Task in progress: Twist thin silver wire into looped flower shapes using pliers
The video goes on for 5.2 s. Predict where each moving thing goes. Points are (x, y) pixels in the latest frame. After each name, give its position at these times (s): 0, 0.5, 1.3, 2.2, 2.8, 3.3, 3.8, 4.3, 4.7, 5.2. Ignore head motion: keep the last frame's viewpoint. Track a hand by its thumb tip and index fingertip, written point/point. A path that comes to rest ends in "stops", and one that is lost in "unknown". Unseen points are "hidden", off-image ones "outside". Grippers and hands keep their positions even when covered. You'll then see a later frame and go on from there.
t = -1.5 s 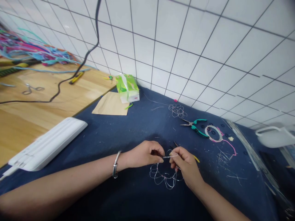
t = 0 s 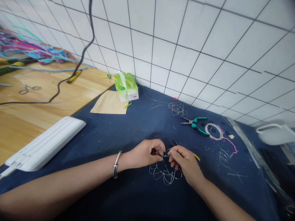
silver wire flower with large loops: (165, 169) (165, 168) (160, 163) (161, 159) (162, 161) (162, 158) (163, 156) stops
left hand: (162, 158)/(164, 154) (161, 160)/(164, 158) (161, 153)/(163, 153) (161, 150)/(161, 150) (162, 152)/(163, 150) (159, 149)/(160, 151) (158, 147)/(160, 149) (157, 149)/(158, 152) (158, 147)/(158, 151) (158, 147)/(160, 151)
right hand: (172, 151)/(170, 156) (172, 151)/(169, 153) (171, 156)/(168, 153) (172, 162)/(169, 163) (171, 157)/(167, 161) (171, 159)/(168, 155) (175, 154)/(175, 147) (174, 154)/(175, 147) (177, 152)/(177, 147) (176, 153)/(172, 148)

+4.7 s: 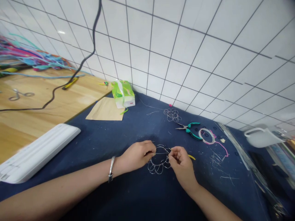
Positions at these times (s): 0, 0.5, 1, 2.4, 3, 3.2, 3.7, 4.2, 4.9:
silver wire flower with large loops: (159, 160) (159, 160) (159, 157) (159, 169) (159, 167) (160, 167) (158, 165) (159, 167) (152, 173)
left hand: (153, 152)/(154, 156) (153, 152)/(155, 156) (153, 149)/(154, 154) (156, 160)/(156, 158) (156, 157)/(156, 157) (157, 158)/(156, 157) (158, 153)/(157, 155) (157, 154)/(157, 155) (155, 155)/(155, 158)
right hand: (171, 156)/(172, 151) (171, 157)/(167, 153) (171, 156)/(172, 149) (168, 159)/(162, 157) (168, 158)/(162, 161) (167, 158)/(162, 161) (166, 159)/(164, 167) (167, 157)/(164, 158) (161, 163)/(157, 167)

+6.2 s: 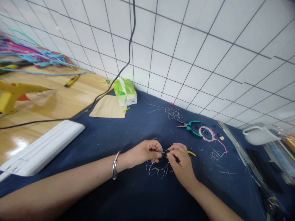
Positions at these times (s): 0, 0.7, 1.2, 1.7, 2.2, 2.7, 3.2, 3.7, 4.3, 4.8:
left hand: (162, 155)/(162, 153) (162, 151)/(161, 151) (164, 156)/(164, 154) (165, 153)/(165, 156) (163, 150)/(163, 154) (165, 155)/(165, 159) (164, 156)/(166, 158) (165, 156)/(167, 158) (165, 156)/(165, 158) (164, 156)/(165, 157)
right hand: (171, 154)/(169, 159) (168, 157)/(167, 163) (169, 156)/(169, 164) (170, 155)/(168, 160) (170, 157)/(166, 160) (173, 158)/(168, 161) (171, 158)/(167, 160) (172, 160)/(168, 159) stops

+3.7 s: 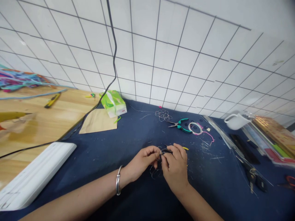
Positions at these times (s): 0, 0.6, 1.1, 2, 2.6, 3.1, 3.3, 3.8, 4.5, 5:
yellow-handled pliers: (185, 149) (185, 149) (185, 149) (185, 149) (175, 154) (184, 161) (172, 164) stops
left hand: (160, 154)/(161, 156) (159, 154)/(160, 156) (159, 154)/(159, 155) (159, 155)/(158, 155) (158, 155)/(157, 154) (156, 152)/(156, 151) (156, 152)/(156, 151) stops
right hand: (166, 156)/(163, 156) (165, 157)/(162, 156) (165, 158)/(165, 158) (165, 158)/(168, 160) (176, 158)/(177, 147) (181, 165)/(182, 158) (172, 173)/(174, 165) (171, 171)/(173, 163) (172, 169)/(174, 164) (173, 169)/(173, 164)

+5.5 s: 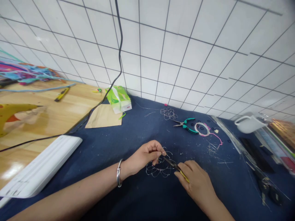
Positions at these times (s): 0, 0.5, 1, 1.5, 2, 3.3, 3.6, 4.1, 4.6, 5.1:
yellow-handled pliers: (177, 168) (177, 167) (174, 165) (172, 164) (173, 164) (174, 165) (176, 165) (178, 166) (174, 162) (174, 161)
right hand: (178, 172)/(179, 167) (177, 172)/(177, 166) (172, 170)/(176, 166) (172, 169)/(175, 165) (172, 168)/(174, 165) (177, 169)/(176, 163) (180, 169)/(178, 164) (181, 169)/(180, 163) (176, 165)/(177, 159) (176, 165)/(176, 159)

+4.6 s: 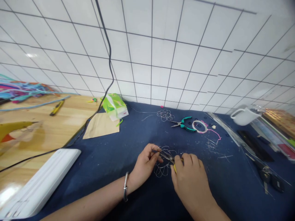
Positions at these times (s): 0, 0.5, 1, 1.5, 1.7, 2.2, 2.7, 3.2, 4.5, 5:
silver wire flower with large loops: (164, 163) (165, 163) (164, 163) (163, 165) (164, 166) (164, 169) (160, 164) (159, 162) stops
left hand: (159, 153)/(160, 150) (159, 153)/(160, 151) (159, 154)/(160, 152) (160, 154)/(160, 154) (160, 155)/(161, 155) (162, 157)/(163, 156) (159, 153)/(161, 155) stops
right hand: (175, 164)/(176, 158) (176, 164)/(175, 159) (175, 165)/(175, 161) (176, 164)/(175, 161) (177, 166)/(176, 163) (178, 168)/(180, 167) (177, 162)/(177, 161) (178, 161)/(177, 166) (175, 162)/(176, 156) (176, 162)/(176, 158)

